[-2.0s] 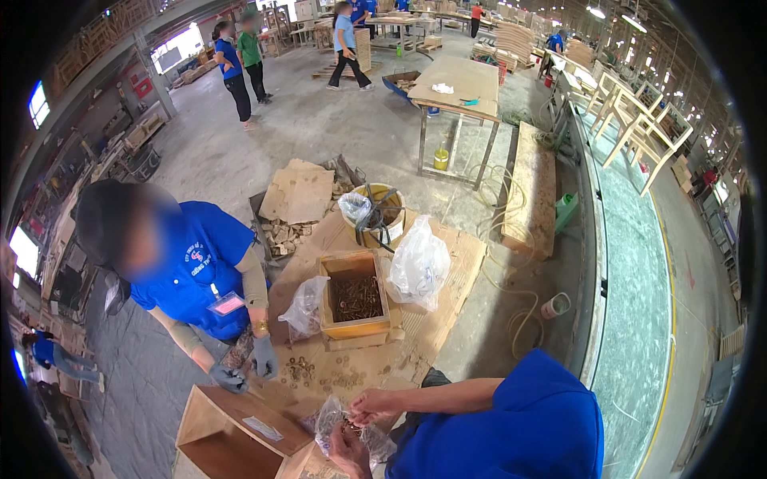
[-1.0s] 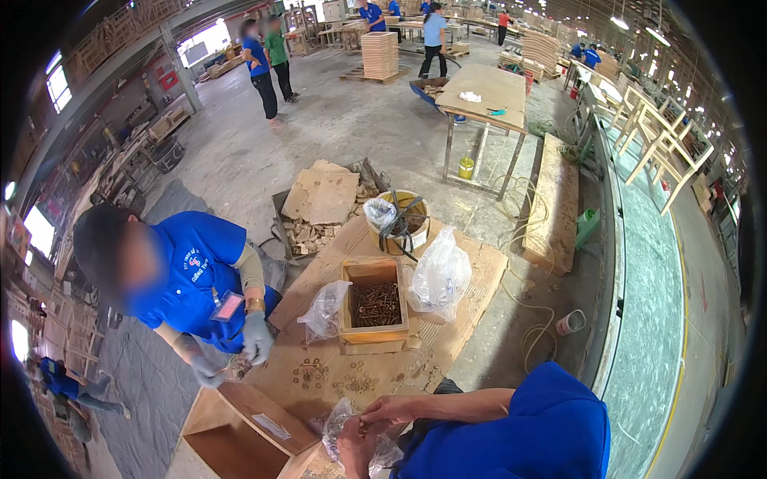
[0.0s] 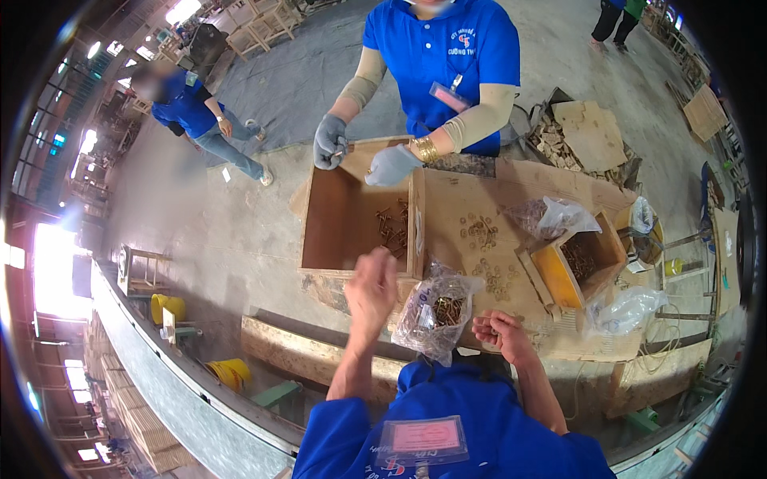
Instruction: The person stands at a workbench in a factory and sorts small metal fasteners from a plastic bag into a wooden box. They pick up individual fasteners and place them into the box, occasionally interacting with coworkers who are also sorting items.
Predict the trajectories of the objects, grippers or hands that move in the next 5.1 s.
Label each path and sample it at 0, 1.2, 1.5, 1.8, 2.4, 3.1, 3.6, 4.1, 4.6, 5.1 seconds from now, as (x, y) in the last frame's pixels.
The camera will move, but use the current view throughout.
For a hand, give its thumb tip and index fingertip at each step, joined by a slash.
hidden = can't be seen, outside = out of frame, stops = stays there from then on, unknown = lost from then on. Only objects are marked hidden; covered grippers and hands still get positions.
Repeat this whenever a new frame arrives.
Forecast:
handful of small metal washers: (485, 329) hidden hidden hidden hidden hidden hidden (486, 317) (494, 316) (515, 333)
left hand: (399, 264)/(393, 255) (466, 316)/(470, 313) (465, 322)/(470, 318) (478, 316)/(493, 306) (491, 309)/(498, 303) (479, 298)/(483, 288) (460, 290)/(462, 281) (379, 238)/(377, 233) (439, 281)/(437, 276) (372, 263)/(368, 266)
right hand: (495, 315)/(485, 314) (469, 306)/(462, 307) (471, 310)/(463, 314) (483, 303)/(473, 303) (498, 302)/(482, 300) (485, 289)/(470, 288) (486, 286)/(479, 286) (496, 307)/(488, 306) (504, 303)/(493, 303) (522, 313)/(512, 313)

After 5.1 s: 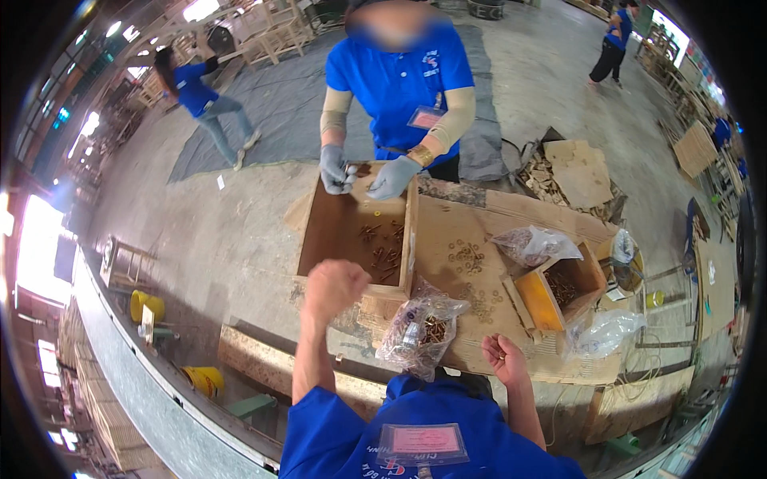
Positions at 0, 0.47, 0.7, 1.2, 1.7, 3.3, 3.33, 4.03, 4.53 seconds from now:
handful of small metal washers: (495, 353) (500, 344) (510, 359) (512, 346) (507, 346) (506, 351) (506, 350) (512, 349) (503, 346)
left hand: (366, 276)/(361, 279) (364, 222)/(351, 217) (379, 212)/(368, 206) (366, 204)/(360, 209) (373, 200)/(369, 200) (383, 202)/(374, 202) (383, 203)/(374, 202) (386, 203)/(378, 200) (380, 208)/(374, 203)
right hand: (502, 335)/(493, 335) (508, 327)/(499, 326) (518, 339)/(510, 338) (519, 326)/(511, 324) (512, 328)/(504, 327) (512, 332)/(504, 331) (512, 332)/(504, 331) (519, 330)/(510, 329) (510, 327)/(502, 328)

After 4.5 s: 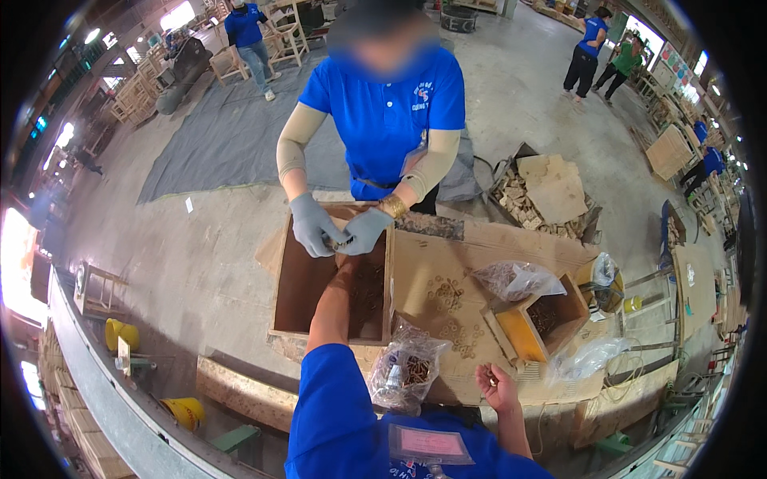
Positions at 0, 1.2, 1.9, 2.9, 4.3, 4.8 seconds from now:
handful of small metal washers: (490, 382) (430, 358) (459, 368) (456, 372) (448, 369) (446, 377)
left hand: (359, 245)/(353, 239) (410, 357)/(407, 350) (413, 380)/(410, 379) (413, 375)/(412, 370) (442, 370)/(439, 369) (438, 382)/(442, 376)
right hand: (497, 364)/(488, 364) (439, 342)/(428, 348) (469, 350)/(457, 349) (461, 361)/(452, 358) (451, 363)/(443, 359) (438, 384)/(438, 385)

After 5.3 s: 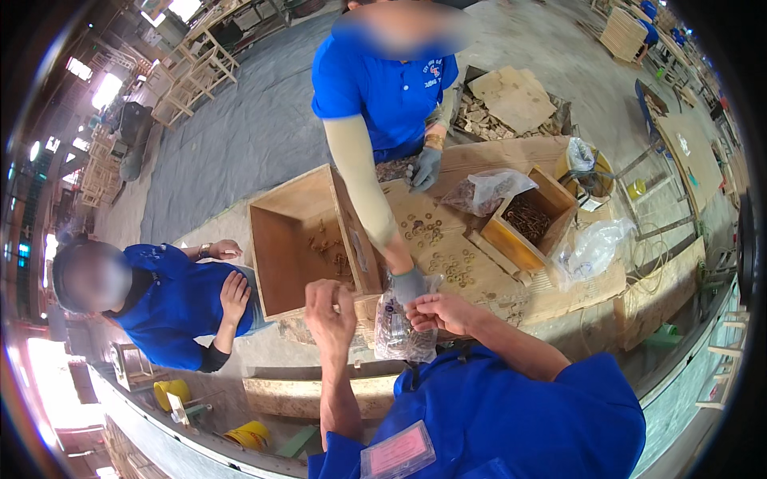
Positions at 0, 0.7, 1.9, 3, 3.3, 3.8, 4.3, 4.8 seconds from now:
large clear plastic bag: (592, 249) (592, 249) (592, 249) (593, 203) (522, 247) (456, 234) (449, 227) (453, 223)
handful of small metal washers: (421, 313) (463, 320) hidden hidden hidden hidden hidden hidden
left hand: (342, 289)/(342, 288) (348, 292)/(338, 279) (601, 243)/(602, 223) (579, 143)/(573, 129) (461, 215)/(461, 213) (419, 221)/(423, 214) (404, 242)/(398, 235) (439, 267)/(429, 250)
right hand: (417, 305)/(408, 306) (463, 312)/(454, 311) (558, 292)/(555, 301) (604, 252)/(583, 236) (556, 295)/(542, 284) (483, 277)/(498, 275) (464, 259)/(487, 252) (475, 247)/(494, 252)

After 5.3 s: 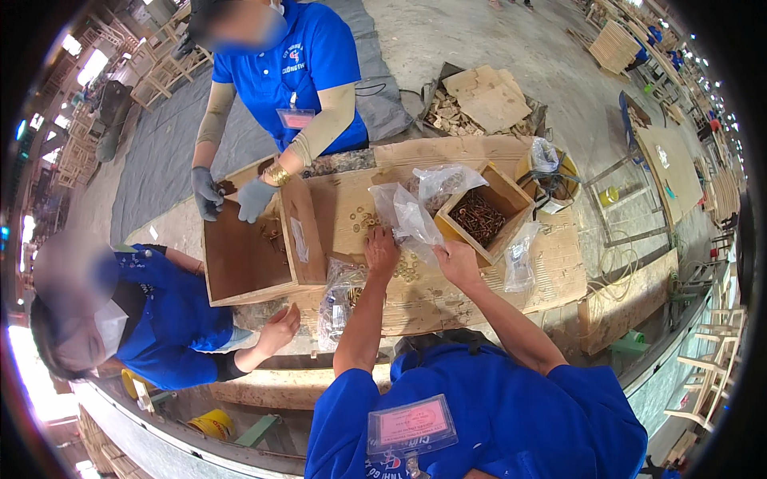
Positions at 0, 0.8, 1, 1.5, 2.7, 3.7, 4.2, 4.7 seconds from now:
large clear plastic bag: (407, 220) (425, 225) (424, 232) (441, 252) (338, 319) (365, 263) (363, 264) (349, 258)
left hand: (390, 238)/(390, 228) (420, 216)/(425, 213) (420, 216)/(423, 213) (443, 248)/(439, 238) (325, 328)/(320, 305) (337, 294)/(326, 290) (329, 291)/(329, 287) (343, 300)/(355, 304)
right hand: (435, 246)/(443, 249) (448, 264)/(458, 273) (444, 274)/(452, 275) (457, 297)/(455, 288) (361, 307)/(365, 311) (378, 249)/(372, 250) (361, 292)/(354, 268) (353, 284)/(352, 279)

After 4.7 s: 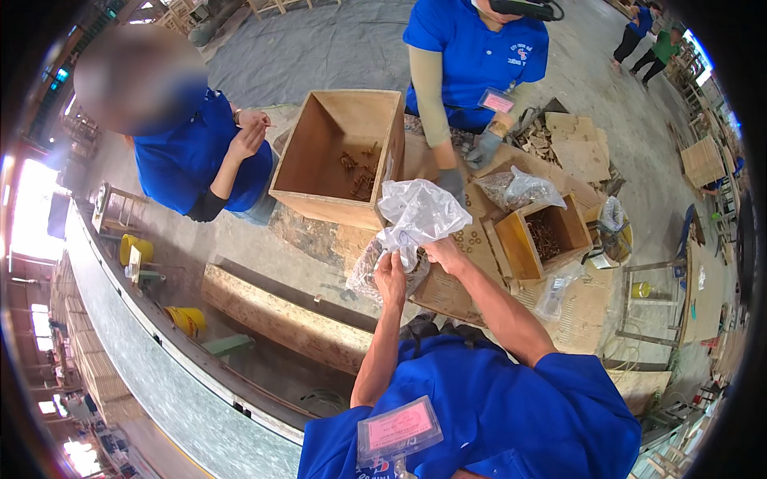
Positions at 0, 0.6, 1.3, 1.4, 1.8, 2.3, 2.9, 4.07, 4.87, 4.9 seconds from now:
large clear plastic bag: (421, 214) (399, 202) (366, 220) (361, 223) (361, 222) (370, 210) (426, 215) (579, 306) stops
left hand: (396, 249)/(403, 259) (393, 237)/(406, 229) (421, 259)/(416, 243) (416, 259)/(410, 241) (411, 250)/(404, 234) (383, 244)/(387, 233) (420, 263)/(428, 265) (582, 315)/(581, 318) (520, 245)/(509, 252) (523, 247)/(518, 260)
right hand: (414, 238)/(413, 234) (402, 231)/(411, 235) (418, 238)/(428, 246) (415, 238)/(423, 248) (412, 234)/(417, 242) (428, 220)/(426, 229) (470, 243)/(464, 250) (574, 331)/(568, 332) (601, 326)/(586, 331) (601, 324)/(586, 330)

